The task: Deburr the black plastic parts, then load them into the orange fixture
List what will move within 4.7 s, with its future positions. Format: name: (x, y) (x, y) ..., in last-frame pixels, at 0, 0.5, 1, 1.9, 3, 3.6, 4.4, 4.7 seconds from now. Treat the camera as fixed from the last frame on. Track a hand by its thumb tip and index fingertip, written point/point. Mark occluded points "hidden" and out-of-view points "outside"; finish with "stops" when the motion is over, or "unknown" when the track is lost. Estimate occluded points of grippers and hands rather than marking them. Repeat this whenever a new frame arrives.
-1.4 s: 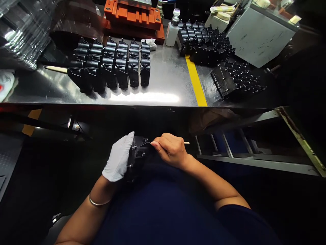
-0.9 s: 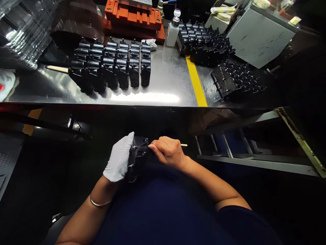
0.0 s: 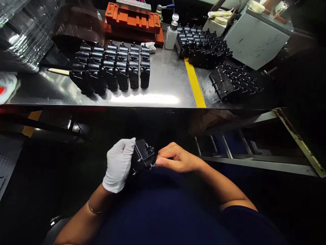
black plastic part: (143, 155) (142, 154) (152, 117) (155, 66) stops
black plastic part: (220, 84) (220, 84) (220, 84) (222, 83) (139, 125) stops
thin deburring knife: (166, 160) (166, 154) (170, 130) hidden (168, 106) (167, 104) (170, 115) (169, 116)
left hand: (134, 139)/(134, 146) (133, 138)/(134, 146) (134, 118)/(133, 116) (150, 126)/(148, 125) (139, 122)/(143, 123) stops
right hand: (157, 162)/(164, 170) (147, 172)/(164, 164) (160, 128)/(163, 116) (225, 90)/(230, 88) (150, 102)/(154, 106) (152, 102)/(156, 106) (153, 113)/(158, 119) (154, 114)/(157, 119)

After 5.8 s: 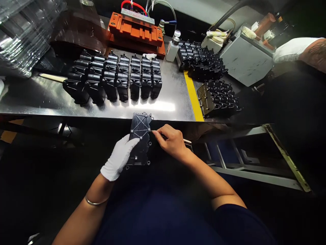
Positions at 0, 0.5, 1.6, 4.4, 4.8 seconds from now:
black plastic part: (140, 140) (133, 173) (124, 149) (114, 144) (95, 161)
thin deburring knife: (170, 137) (169, 158) (164, 156) (150, 154) (149, 159)
left hand: (140, 137)/(142, 138) (130, 159)/(135, 159) (130, 150)/(126, 147) (123, 142)/(121, 141) (124, 150)/(109, 146)
right hand: (154, 132)/(156, 137) (157, 147)/(162, 152) (160, 157)/(154, 153) (139, 158)/(143, 144) (142, 158)/(139, 157)

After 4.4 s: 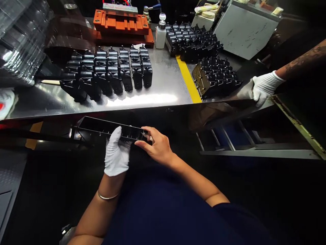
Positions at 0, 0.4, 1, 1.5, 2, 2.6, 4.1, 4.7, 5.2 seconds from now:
black plastic part: (112, 131) (95, 144) (95, 140) (95, 137) (122, 139) (132, 164) (132, 163) (136, 151) (139, 153)
thin deburring knife: (148, 137) (148, 143) (153, 142) (158, 137) (158, 154) (163, 126) (161, 136) (171, 139) (171, 142)
left hand: (120, 128)/(118, 127) (120, 133)/(106, 130) unknown
right hand: (138, 141)/(141, 129) (141, 142)/(139, 142) (148, 141)/(145, 140) (148, 135)/(146, 135) (146, 162)/(145, 161) (153, 126)/(151, 127) (155, 135)/(151, 140) (151, 156)/(163, 147) (151, 162)/(165, 151)

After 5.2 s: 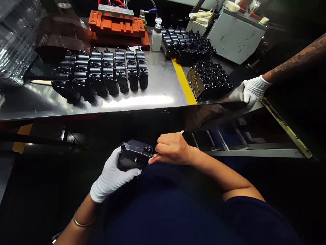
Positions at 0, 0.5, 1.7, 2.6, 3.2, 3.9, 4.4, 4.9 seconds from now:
black plastic part: (135, 155) (128, 158) (137, 164) (136, 162) (135, 148) (123, 147) (126, 149) (130, 157)
thin deburring knife: (167, 144) (168, 144) (163, 147) (162, 146) (150, 144) (153, 155) (156, 143) (161, 139)
left hand: (139, 166)/(129, 148) (129, 162)/(123, 151) (133, 165)/(135, 157) (133, 161)/(139, 152) (130, 144)/(119, 130) (120, 146)/(124, 136) (126, 148)/(130, 139) (129, 154)/(134, 143)
right hand: (147, 164)/(161, 153) (154, 147)/(160, 152) (147, 179)/(160, 156) (144, 174)/(158, 154) (140, 149)/(145, 149) (142, 157)/(145, 163) (147, 143)/(146, 144) (154, 137)/(154, 140)

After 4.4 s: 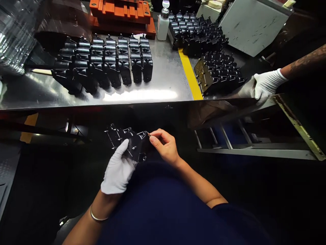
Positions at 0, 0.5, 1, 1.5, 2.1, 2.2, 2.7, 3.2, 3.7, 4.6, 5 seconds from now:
black plastic part: (128, 143) (132, 151) (130, 144) (125, 145) (129, 147) (130, 147) (132, 167) (122, 141) (119, 142) (125, 146) (126, 146)
thin deburring knife: (159, 138) (165, 134) (160, 143) (160, 157) (164, 145) (164, 146) (167, 139) (162, 138) (160, 133) (160, 142) (162, 143)
left hand: (128, 142)/(133, 132) (131, 148)/(137, 137) (129, 146)/(134, 136) (132, 160)/(131, 141) (133, 150)/(133, 138) (133, 150)/(134, 139) (136, 155)/(141, 157) (126, 141)/(124, 140) (119, 144)/(114, 142) (129, 150)/(125, 148) (129, 149)/(124, 149)
right hand: (150, 138)/(149, 138) (157, 131)/(156, 135) (151, 142)/(150, 143) (148, 184)/(159, 169) (147, 166)/(158, 154) (146, 163)/(159, 155) (158, 155)/(152, 130) (149, 140)/(144, 137) (152, 132)/(151, 134) (141, 165)/(156, 151) (141, 163)/(157, 151)

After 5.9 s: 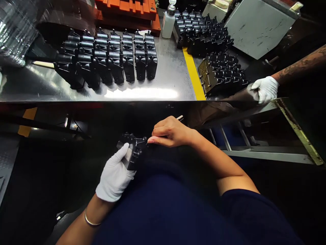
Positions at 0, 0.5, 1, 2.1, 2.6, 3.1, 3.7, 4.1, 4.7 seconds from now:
black plastic part: (132, 149) (124, 144) (120, 141) (126, 145) (123, 143) (112, 143) (97, 144) (107, 142) (107, 142)
thin deburring knife: (165, 131) (167, 146) (152, 140) (160, 143) (159, 139) (155, 145) (156, 146) (163, 138) (165, 143)
left hand: (128, 146)/(133, 137) (115, 141)/(116, 134) (121, 143)/(118, 133) (125, 148)/(131, 133) (126, 147)/(132, 132) unknown
right hand: (148, 142)/(161, 143) (157, 157)/(164, 160) (141, 137)/(139, 144) (151, 144)/(147, 146) (148, 137)/(144, 139) (147, 144)/(144, 149) (146, 145)/(147, 154) (151, 136)/(150, 133) (148, 141)/(149, 146)

